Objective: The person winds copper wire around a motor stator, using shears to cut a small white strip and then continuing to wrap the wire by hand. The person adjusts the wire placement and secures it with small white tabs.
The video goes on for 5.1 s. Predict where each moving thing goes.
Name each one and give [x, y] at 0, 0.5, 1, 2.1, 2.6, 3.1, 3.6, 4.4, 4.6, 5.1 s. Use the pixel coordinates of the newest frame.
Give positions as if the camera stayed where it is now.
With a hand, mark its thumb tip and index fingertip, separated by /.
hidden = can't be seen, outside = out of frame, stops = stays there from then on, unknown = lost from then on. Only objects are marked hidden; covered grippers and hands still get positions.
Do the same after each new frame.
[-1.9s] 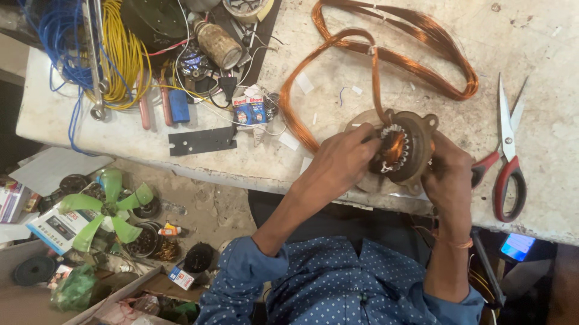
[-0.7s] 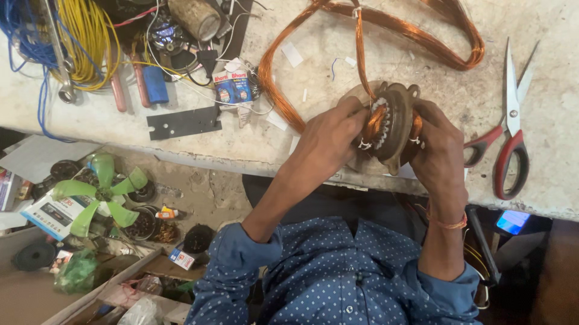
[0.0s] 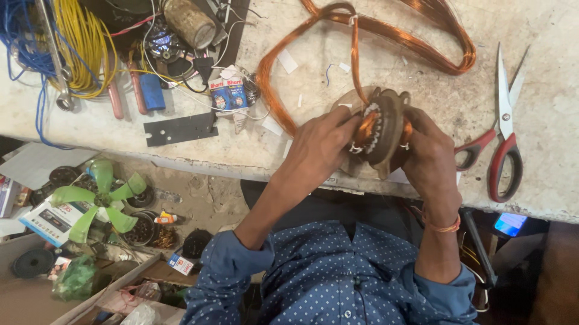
round metal motor stator: [382, 130] [382, 127] [400, 131] [398, 130] [401, 131] [402, 131] [404, 133] [410, 131] stops
copper wire coil loop: [263, 74] [263, 72] [276, 65] [273, 58] [272, 66] [277, 66] [280, 68] [287, 67] [290, 67] [283, 68]
small white insulation strip: [288, 61] [288, 61] [288, 61] hidden [361, 128] hidden hidden hidden hidden hidden
left hand: [345, 150]/[356, 123] [347, 145]/[355, 130] [358, 142]/[367, 129] [315, 66]/[328, 50] [355, 133]/[367, 108] [355, 140]/[366, 118] [349, 145]/[363, 122] [369, 133]/[367, 139] [370, 146]/[371, 144] [371, 143]/[373, 133]
right hand: [397, 144]/[395, 124] [399, 138]/[394, 120] [400, 144]/[405, 122] [404, 141]/[403, 125] [404, 137]/[407, 121] [409, 135]/[415, 112] [412, 135]/[417, 118] [449, 126]/[423, 119] [445, 125]/[429, 118] [439, 128]/[421, 119]

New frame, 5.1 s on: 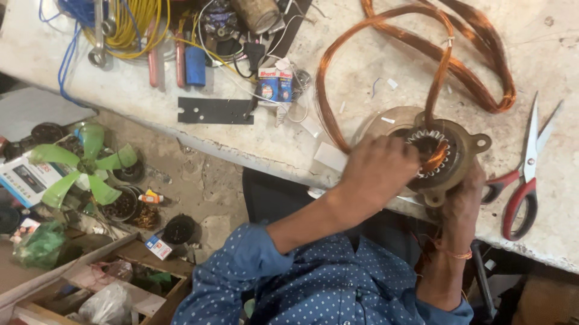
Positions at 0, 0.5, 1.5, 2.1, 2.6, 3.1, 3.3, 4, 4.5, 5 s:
round metal motor stator: [434, 155] [420, 156] [420, 157] [420, 157] [424, 157] [425, 155] [424, 153] [428, 156] [429, 157] [448, 153]
copper wire coil loop: [322, 70] [309, 69] [313, 73] [310, 77] [315, 67] [319, 58] [321, 56] [321, 62] [329, 59] [319, 68]
left hand: [398, 162]/[401, 152] [382, 158]/[396, 148] [380, 164]/[393, 153] [380, 164]/[394, 151] [380, 158]/[398, 141] [377, 164]/[393, 150] [374, 164]/[381, 155] [372, 159]/[387, 144] [377, 165]/[362, 148] [374, 166]/[370, 154]
right hand: [462, 160]/[445, 147] [437, 155]/[439, 134] [426, 173]/[427, 156] [426, 168]/[427, 161] [423, 167]/[427, 153] [427, 164]/[429, 152] [425, 165]/[430, 151] [426, 168]/[441, 148] [442, 191]/[461, 149] [479, 164]/[489, 135]

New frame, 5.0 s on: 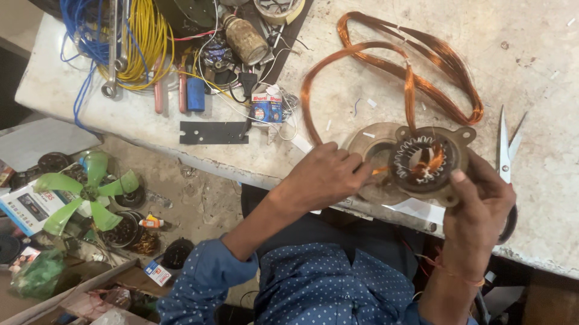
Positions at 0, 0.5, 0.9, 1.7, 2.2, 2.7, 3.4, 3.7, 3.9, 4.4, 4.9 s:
round metal motor stator: [427, 163] [426, 164] [428, 161] [411, 164] [406, 170] stops
copper wire coil loop: [306, 92] [295, 133] [292, 106] [289, 143] [283, 138] [280, 136] [274, 141] [275, 139] [274, 139] [269, 143] [269, 143]
left hand: [361, 178]/[357, 167] [362, 216]/[350, 201] [364, 175]/[356, 146] [361, 80]/[376, 56] [373, 69]/[366, 69] [367, 69]/[344, 80] [361, 70]/[356, 65] [361, 71]/[351, 71] [359, 73]/[354, 64] [350, 77]/[342, 79] [347, 79]/[336, 80]
right hand: [455, 172]/[463, 146] [454, 169]/[460, 147] [455, 174]/[465, 151] [435, 179]/[446, 153] [384, 107]/[399, 75] [364, 80]/[374, 78] [384, 122]/[390, 121] [373, 110]/[378, 106] [375, 118]/[379, 116] [389, 131]/[401, 128] [438, 65]/[441, 52]

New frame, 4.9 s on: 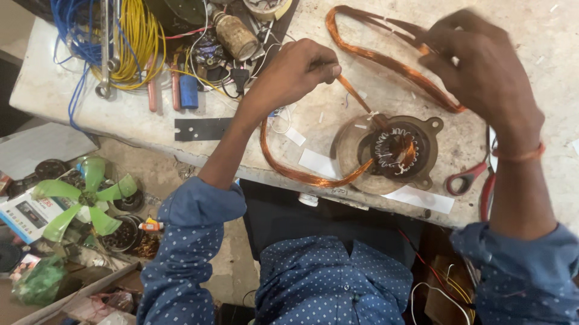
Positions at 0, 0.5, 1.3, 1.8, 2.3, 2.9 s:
copper wire coil loop: [263, 138] [263, 138] [264, 136] [264, 139] [263, 138] [277, 108]
left hand: [337, 71]/[327, 73] [336, 71]/[329, 72] [342, 67]/[331, 71] [340, 70]/[330, 71] [334, 73]/[324, 79] [370, 111]/[397, 88]
right hand: [424, 53]/[427, 41] [396, 124]/[402, 119] [366, 109]/[368, 101] [374, 121]/[379, 115] [380, 123]/[387, 116] [402, 125]/[403, 122]

